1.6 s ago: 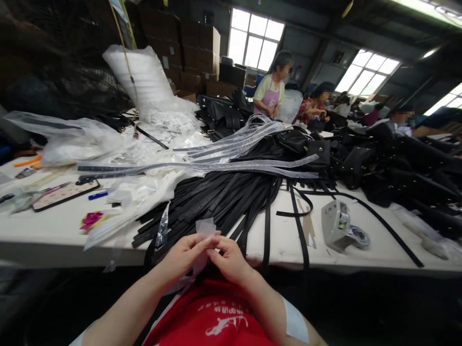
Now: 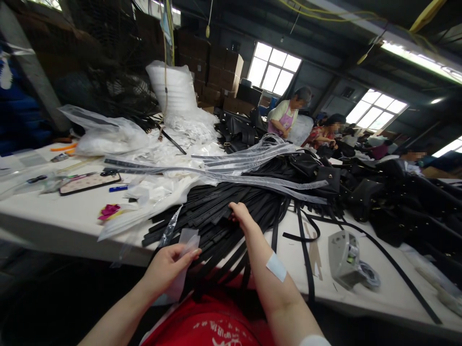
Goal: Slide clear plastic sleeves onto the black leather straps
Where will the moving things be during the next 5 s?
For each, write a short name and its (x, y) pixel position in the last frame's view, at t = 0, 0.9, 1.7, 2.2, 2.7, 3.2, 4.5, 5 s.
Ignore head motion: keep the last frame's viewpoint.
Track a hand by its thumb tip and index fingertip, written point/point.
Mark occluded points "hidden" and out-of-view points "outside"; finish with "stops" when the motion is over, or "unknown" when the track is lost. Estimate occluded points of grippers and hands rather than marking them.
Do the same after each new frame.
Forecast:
clear plastic sleeve: (183, 263) (191, 263) (195, 261) (202, 263) (203, 263) (195, 276) (187, 267) (193, 272)
black leather strap: (228, 217) (238, 212) (241, 224) (233, 234) (230, 238) (222, 235) (241, 232) (238, 240)
left hand: (199, 251)/(200, 256) (197, 267)/(203, 274) (206, 266)/(203, 273) (210, 267)/(214, 275) (211, 260)/(215, 273) (210, 255)/(212, 272) (190, 261)/(187, 279) (200, 261)/(197, 278)
right hand: (228, 204)/(227, 210) (227, 220)/(223, 218) (239, 229)/(228, 240) (233, 235)/(227, 233) (222, 245)/(218, 246) (216, 244)/(224, 255) (267, 202)/(257, 214) (254, 220)/(244, 220)

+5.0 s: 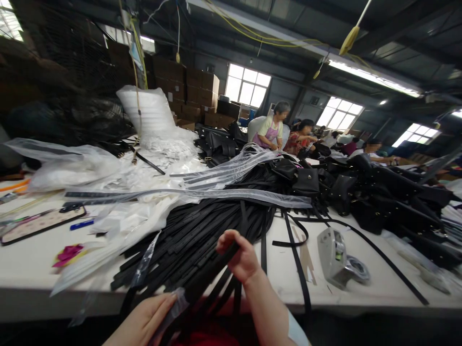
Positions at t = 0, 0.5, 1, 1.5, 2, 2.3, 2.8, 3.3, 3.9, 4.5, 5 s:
clear plastic sleeve: (172, 311) (189, 303) (192, 292) (197, 293) (197, 296) (198, 299) (199, 293) (221, 257) (239, 248) (247, 246) (256, 248)
black leather strap: (218, 263) (212, 272) (212, 270) (212, 274) (213, 275) (211, 279) (207, 280) (235, 232) (263, 219) (264, 233) (267, 238)
left hand: (179, 296)/(179, 318) (198, 282)/(195, 307) (198, 277)/(198, 300) (202, 279)/(201, 307) (202, 284)/(201, 311) (202, 285)/(201, 312) (204, 276)/(204, 301) (230, 237)/(230, 259) (278, 190)/(271, 212) (313, 181)/(300, 204) (328, 170)/(317, 195)
right hand: (234, 237)/(224, 239) (199, 272)/(182, 280) (200, 276)/(189, 275) (214, 260)/(203, 260) (218, 257)/(208, 257) (216, 261)/(205, 259) (210, 266)/(200, 261) (240, 219)/(229, 215) (316, 135)/(301, 153) (383, 117)/(394, 106) (388, 130)/(363, 128)

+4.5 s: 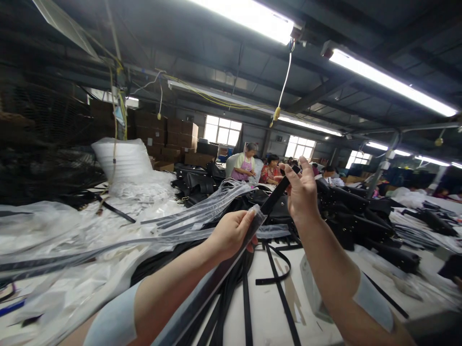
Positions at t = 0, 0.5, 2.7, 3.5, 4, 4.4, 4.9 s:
left hand: (258, 211)/(255, 232) (266, 202)/(265, 222) (18, 343)/(6, 336) (78, 300)/(77, 286) (186, 273)/(185, 261) (121, 285)/(123, 290) (124, 295)/(120, 287)
right hand: (288, 165)/(298, 157) (290, 174)/(283, 171) (238, 318)/(241, 329) (239, 310)/(243, 326) stops

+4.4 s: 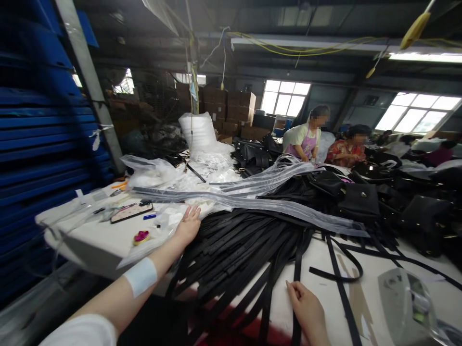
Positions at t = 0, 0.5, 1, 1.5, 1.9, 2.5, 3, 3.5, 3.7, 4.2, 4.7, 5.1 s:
clear plastic sleeve: hidden (201, 219) (194, 217) (215, 261) (205, 300) (217, 305) (212, 298) (223, 308) (231, 302) (233, 304) (219, 308) (228, 301)
left hand: (198, 223)/(199, 227) (200, 231)/(197, 224) (199, 230)/(196, 229) (217, 271)/(212, 287) unknown
right hand: (288, 283)/(288, 295) (288, 283)/(288, 295) (288, 284)/(289, 295) (237, 277)/(227, 280) (238, 247)/(233, 241) (237, 260)/(227, 265) (203, 337)/(198, 320) (242, 268)/(235, 274) (236, 275)/(230, 280) (250, 270)/(243, 274) (223, 307)/(213, 306) (235, 292)/(224, 294)

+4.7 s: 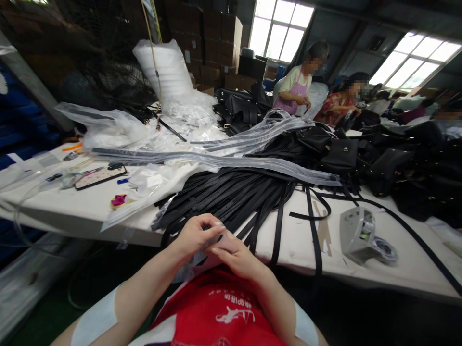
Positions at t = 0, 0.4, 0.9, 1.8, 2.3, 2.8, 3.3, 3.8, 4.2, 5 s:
clear plastic sleeve: (209, 252) (218, 246) (216, 242) (199, 239) (189, 238) (187, 240) (187, 242) (189, 240) (190, 241) (184, 240)
black leather strap: hidden hidden hidden hidden hidden (237, 202) (231, 201) (235, 200) (237, 200) (253, 215)
left hand: (224, 227)/(220, 232) (226, 234)/(227, 231) (223, 234)/(216, 238) (213, 231)/(212, 235) (192, 225)/(195, 240) (197, 231)/(191, 241) (194, 231)/(191, 241) (196, 230)/(193, 239) (198, 232)/(194, 242) (190, 231)/(191, 237)
right hand: (213, 251)/(204, 251) (224, 238)/(214, 241) (221, 239)/(214, 242) (247, 202)/(246, 202) (232, 189)/(237, 196) (238, 187)/(238, 190) (231, 185)/(234, 187) (236, 180)/(235, 184) (239, 182)/(237, 185) (263, 200)/(255, 203)

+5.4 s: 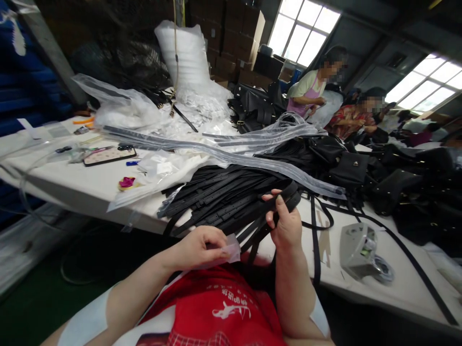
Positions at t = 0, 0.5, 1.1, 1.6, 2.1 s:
clear plastic sleeve: (225, 252) (218, 240) (218, 236) (207, 237) (215, 243)
black leather strap: (274, 210) (278, 210) (272, 206) (274, 225) (281, 229)
left hand: (229, 255)/(227, 262) (218, 237)/(225, 241) (219, 234)/(226, 239) (217, 227)/(217, 232) (225, 238)/(223, 243)
right hand: (272, 200)/(266, 197) (280, 207)/(271, 204) (265, 209)/(254, 208) (293, 209)/(267, 211) (335, 224)/(292, 220)

